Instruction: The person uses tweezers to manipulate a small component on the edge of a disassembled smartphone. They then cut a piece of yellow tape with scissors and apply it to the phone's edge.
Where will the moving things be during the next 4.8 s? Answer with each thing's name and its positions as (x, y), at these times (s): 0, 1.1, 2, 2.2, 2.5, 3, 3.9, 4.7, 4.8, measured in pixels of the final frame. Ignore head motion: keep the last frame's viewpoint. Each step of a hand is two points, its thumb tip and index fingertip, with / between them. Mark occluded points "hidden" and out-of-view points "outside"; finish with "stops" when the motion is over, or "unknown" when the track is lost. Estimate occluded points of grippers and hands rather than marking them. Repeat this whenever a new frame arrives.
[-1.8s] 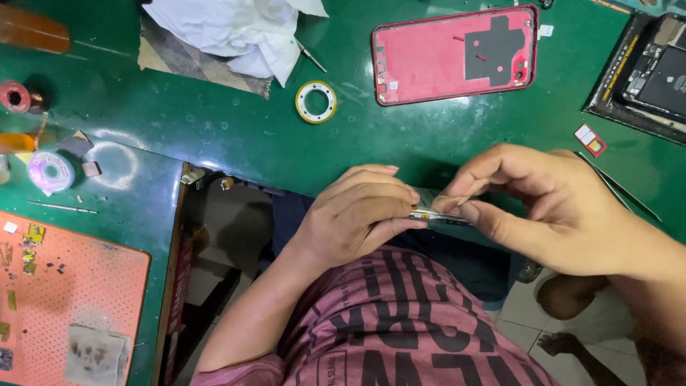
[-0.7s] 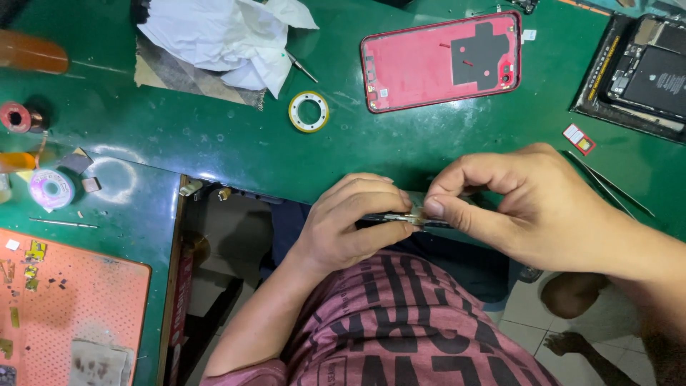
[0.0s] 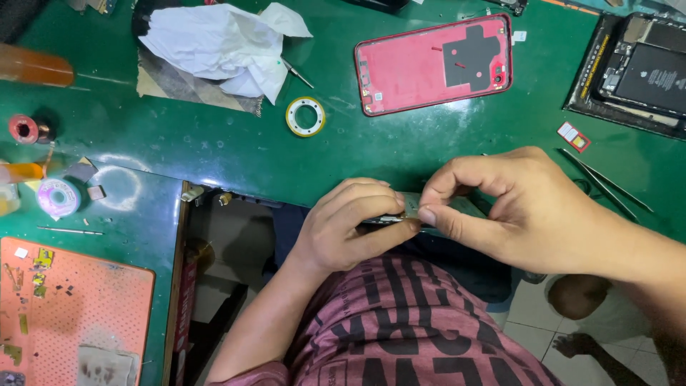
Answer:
disassembled black smartphone: (414, 214) (445, 214) (431, 213) stops
black-handled scissors: hidden (533, 182) (506, 228) (487, 229) (478, 228) (478, 227) (480, 226) (485, 226) (492, 219)
left hand: (418, 224)/(403, 209) (426, 227)/(409, 218) (419, 229)/(400, 215) (420, 230)/(401, 213) (418, 231)/(398, 214) (418, 226)/(400, 216) (418, 226)/(401, 219) (411, 225)/(414, 234) (411, 225)/(414, 234)
right hand: (424, 216)/(428, 216) (558, 215)/(575, 177) (572, 272)/(534, 221) (556, 266)/(514, 222) (539, 262)/(499, 220) (540, 252)/(502, 218) (540, 260)/(502, 218) (539, 241)/(507, 217) (549, 239)/(515, 210)

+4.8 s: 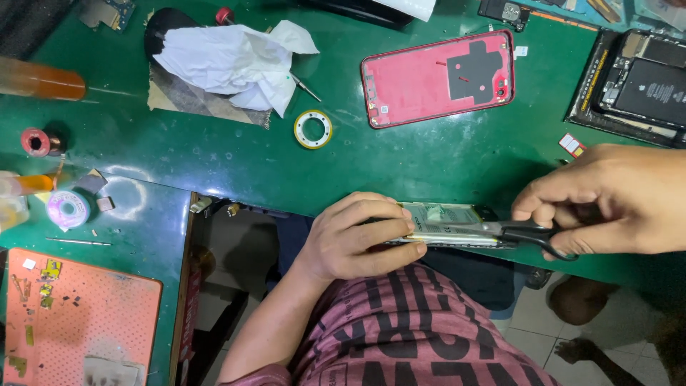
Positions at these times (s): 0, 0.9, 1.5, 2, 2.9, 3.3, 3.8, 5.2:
disassembled black smartphone: (435, 224) (419, 227) (415, 227) (410, 228) (423, 227) (420, 223) (421, 220) (460, 189)
black-handled scissors: (495, 229) (430, 171) (430, 171) (430, 171) (430, 171) (430, 171) (430, 171) hidden
left hand: (418, 237)/(422, 247) (407, 240)/(407, 227) (417, 236)/(397, 232) (415, 238)/(399, 226) (421, 232)/(400, 226) (422, 234)/(406, 230) (417, 233)/(403, 231) (473, 187)/(458, 126)
right hand: (552, 249)/(519, 220) (439, 255)/(421, 240) (428, 242)/(422, 233) (436, 227)/(451, 239) (450, 253)/(428, 220) (448, 248)/(423, 225) (448, 252)/(427, 234) (509, 195)/(498, 187)

